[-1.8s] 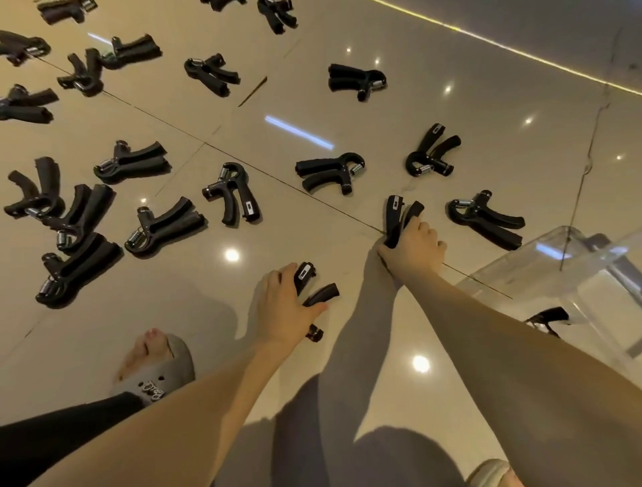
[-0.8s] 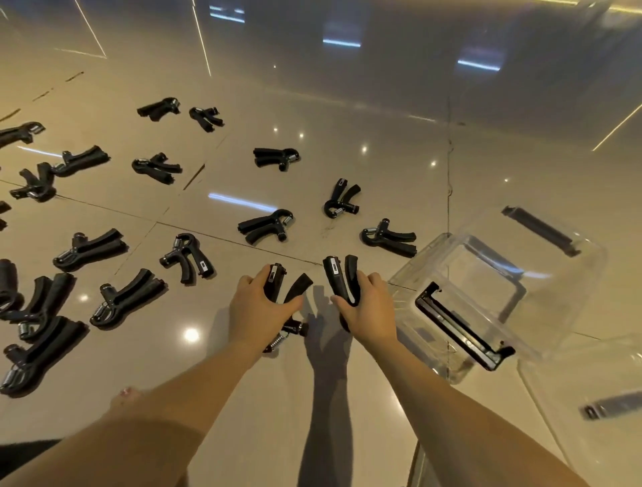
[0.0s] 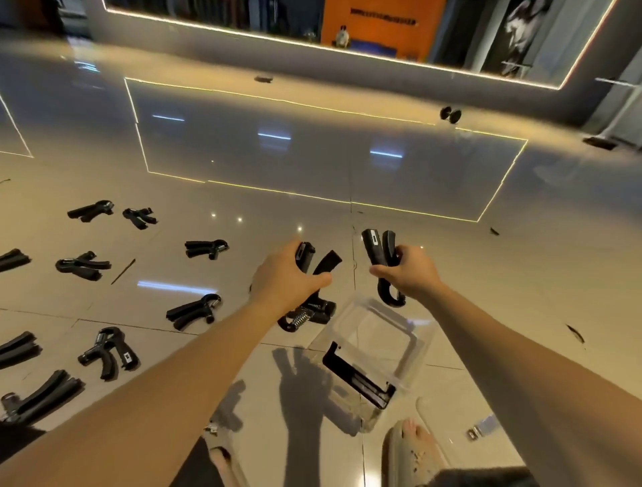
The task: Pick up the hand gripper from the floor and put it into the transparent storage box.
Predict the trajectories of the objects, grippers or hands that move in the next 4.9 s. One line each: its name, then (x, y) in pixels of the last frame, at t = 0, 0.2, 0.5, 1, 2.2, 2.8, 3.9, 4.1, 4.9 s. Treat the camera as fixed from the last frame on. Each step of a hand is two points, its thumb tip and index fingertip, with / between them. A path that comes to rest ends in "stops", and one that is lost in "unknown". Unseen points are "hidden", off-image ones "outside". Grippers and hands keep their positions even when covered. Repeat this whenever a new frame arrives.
black hand gripper: (310, 289) (346, 305) (381, 319) (387, 354) (382, 365) (399, 331) (397, 329) (397, 329) (403, 321)
black hand gripper: (384, 265) (415, 298) (422, 310) (430, 301) (434, 296) (434, 296) (435, 296) (433, 297) (410, 272)
left hand: (330, 273)/(307, 246) (360, 286)/(335, 260) (390, 303)/(370, 286) (395, 339)/(374, 331) (367, 362)/(375, 344) (390, 335)/(389, 320) (387, 331)/(382, 325) (387, 329)/(382, 325) (400, 250)/(402, 247)
right hand: (369, 269)/(385, 261) (400, 299)/(414, 297) (410, 311)/(422, 308) (420, 301)/(431, 306) (426, 294)/(438, 293) (427, 294)/(439, 293) (428, 294)/(441, 291) (427, 294)/(440, 292) (430, 262)/(427, 263)

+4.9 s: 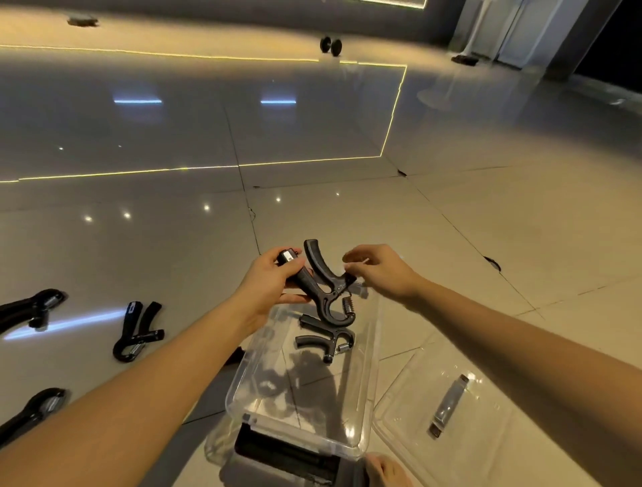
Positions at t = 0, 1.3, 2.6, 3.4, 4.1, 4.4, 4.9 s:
black hand gripper: (323, 284) (318, 326) (319, 372) (318, 373) (320, 370) (314, 368) (314, 368)
left hand: (302, 259)/(304, 250) (302, 314)/(304, 325) (288, 364)/(288, 364) (311, 383)/(297, 353) (307, 380)/(298, 350) (263, 341)/(253, 333) (112, 374)/(95, 366)
right hand: (345, 263)/(342, 262) (344, 313)/(341, 311) (364, 317)/(359, 307) (358, 328)/(355, 289) (354, 323)/(356, 281) (364, 316)/(357, 289) (177, 330)/(180, 305)

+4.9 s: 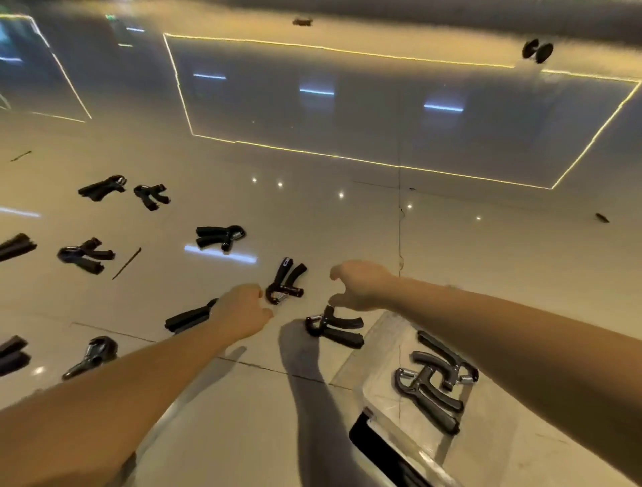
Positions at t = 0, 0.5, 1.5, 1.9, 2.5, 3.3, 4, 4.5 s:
black hand gripper: (191, 317) (215, 326) (332, 286) (369, 286) (410, 297) (413, 299) (436, 314) (428, 366)
black hand gripper: (334, 327) (317, 320) (400, 293) (459, 356) (396, 403) (395, 417) (407, 418) (407, 418)
left hand: (271, 310)/(260, 298) (211, 335)/(200, 301) (336, 300)/(320, 271) (388, 304)/(370, 281) (425, 310)/(407, 288) (428, 313)/(409, 288) (445, 312)/(433, 306) (417, 325)/(417, 332)
right hand: (329, 297)/(334, 276) (318, 334)/(318, 309) (388, 305)/(395, 272) (440, 364)/(450, 334) (401, 416)/(401, 395) (389, 428)/(393, 399) (469, 309)/(456, 309) (427, 342)/(436, 334)

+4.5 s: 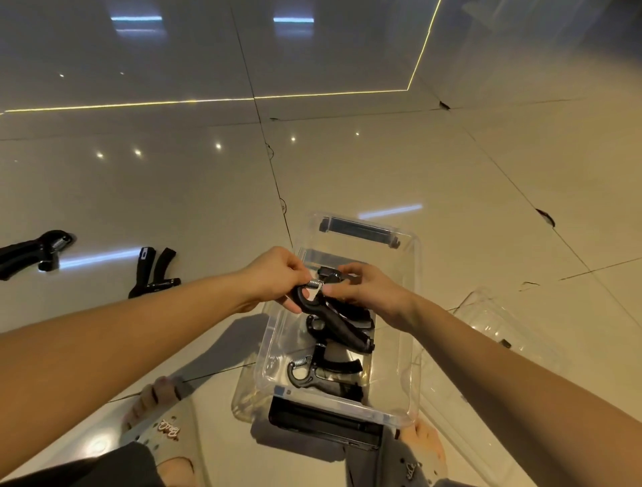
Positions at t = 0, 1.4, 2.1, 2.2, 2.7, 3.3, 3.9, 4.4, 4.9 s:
black hand gripper: (331, 312) (315, 369) (322, 370) (322, 371) (328, 371) stops
black hand gripper: (36, 254) (36, 254) (36, 254) (36, 254) (36, 254) (36, 254) (34, 248) (46, 259) (115, 151)
black hand gripper: (152, 274) (152, 274) (152, 274) (152, 274) (152, 274) (152, 274) (164, 288) (169, 266) (241, 175)
left hand: (308, 276)/(310, 283) (294, 264)/(292, 266) (293, 266)/(292, 268) (294, 266)/(292, 269) (200, 232)/(196, 227) outside (21, 262)/(11, 236) (44, 274)/(26, 276) (125, 178)/(98, 154)
right hand: (320, 292)/(332, 275) (334, 381)/(319, 328) (351, 359)/(338, 355) (350, 359)/(338, 355) (308, 266)/(318, 254) (123, 278)/(127, 266) (164, 269)/(133, 262) (169, 272)/(182, 256) (231, 193)/(260, 175)

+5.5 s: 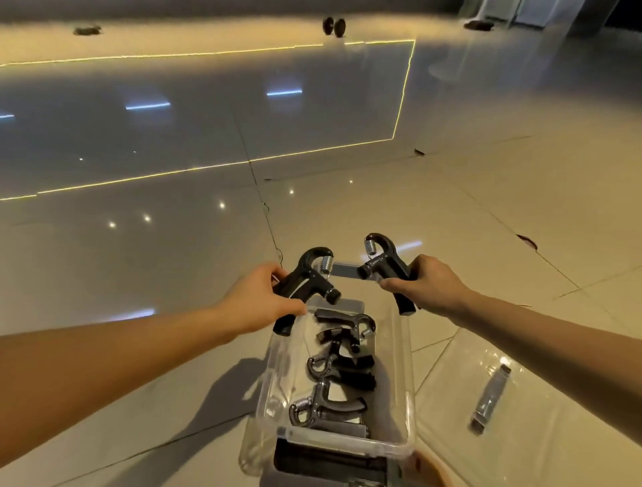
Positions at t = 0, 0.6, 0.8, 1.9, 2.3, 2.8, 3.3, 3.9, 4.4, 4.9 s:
black hand gripper: (305, 285) (330, 297) (343, 306) (355, 326) (353, 327) (354, 325) (346, 322) stops
black hand gripper: (387, 269) (387, 262) (393, 268) (399, 264) (399, 263) (398, 263) (377, 273) (347, 312) (336, 314) (325, 335)
left hand: (307, 309)/(294, 284) (340, 316)/(325, 296) (341, 330)/(333, 296) (327, 317)/(338, 305) (337, 327)/(329, 327) (342, 330)/(336, 326) (368, 256)/(366, 234) (325, 304)/(335, 287) (318, 306)/(317, 314) (305, 298)/(291, 275)
right hand: (379, 281)/(403, 280) (377, 267)/(386, 281) (381, 272)/(396, 286) (395, 272)/(404, 273) (394, 271)/(404, 273) (393, 272)/(404, 275) (374, 287)/(387, 271) (351, 319)/(355, 315) (346, 342)/(349, 305) (330, 358)/(343, 325)

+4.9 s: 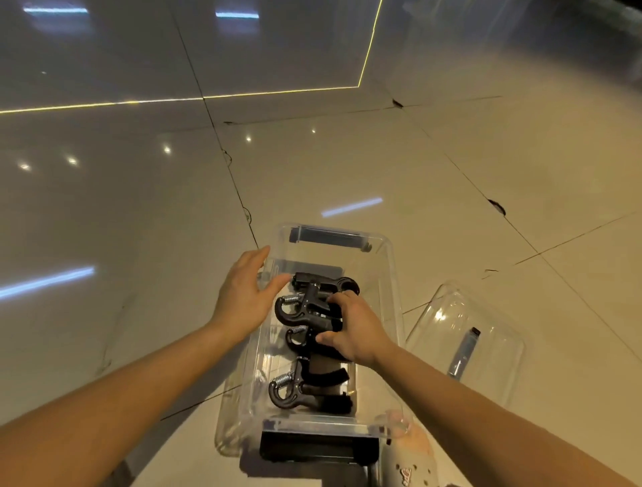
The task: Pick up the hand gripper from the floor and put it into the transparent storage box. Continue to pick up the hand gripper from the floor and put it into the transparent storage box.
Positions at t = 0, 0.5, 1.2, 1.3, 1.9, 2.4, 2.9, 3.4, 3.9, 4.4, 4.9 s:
black hand gripper: (308, 310) (308, 335) (310, 333) (309, 333) (285, 342) (285, 342) (285, 342) hidden hidden hidden hidden
transparent storage box: (326, 339) (326, 339) (326, 339) (326, 339) (294, 335) (245, 312) (199, 294) (208, 282) (208, 282) hidden hidden
left hand: (287, 272)/(268, 243) (283, 277)/(264, 248) (280, 276)/(263, 247) (278, 276)/(263, 247) (227, 292)/(207, 265) (165, 311)/(157, 281) (80, 348)/(69, 314) outside unknown
right hand: (314, 335)/(326, 298) (323, 354)/(326, 323) (332, 354)/(334, 323) (330, 355)/(336, 323) (335, 319)/(364, 281) (297, 298)/(310, 271) (231, 273)/(252, 246) outside outside outside outside

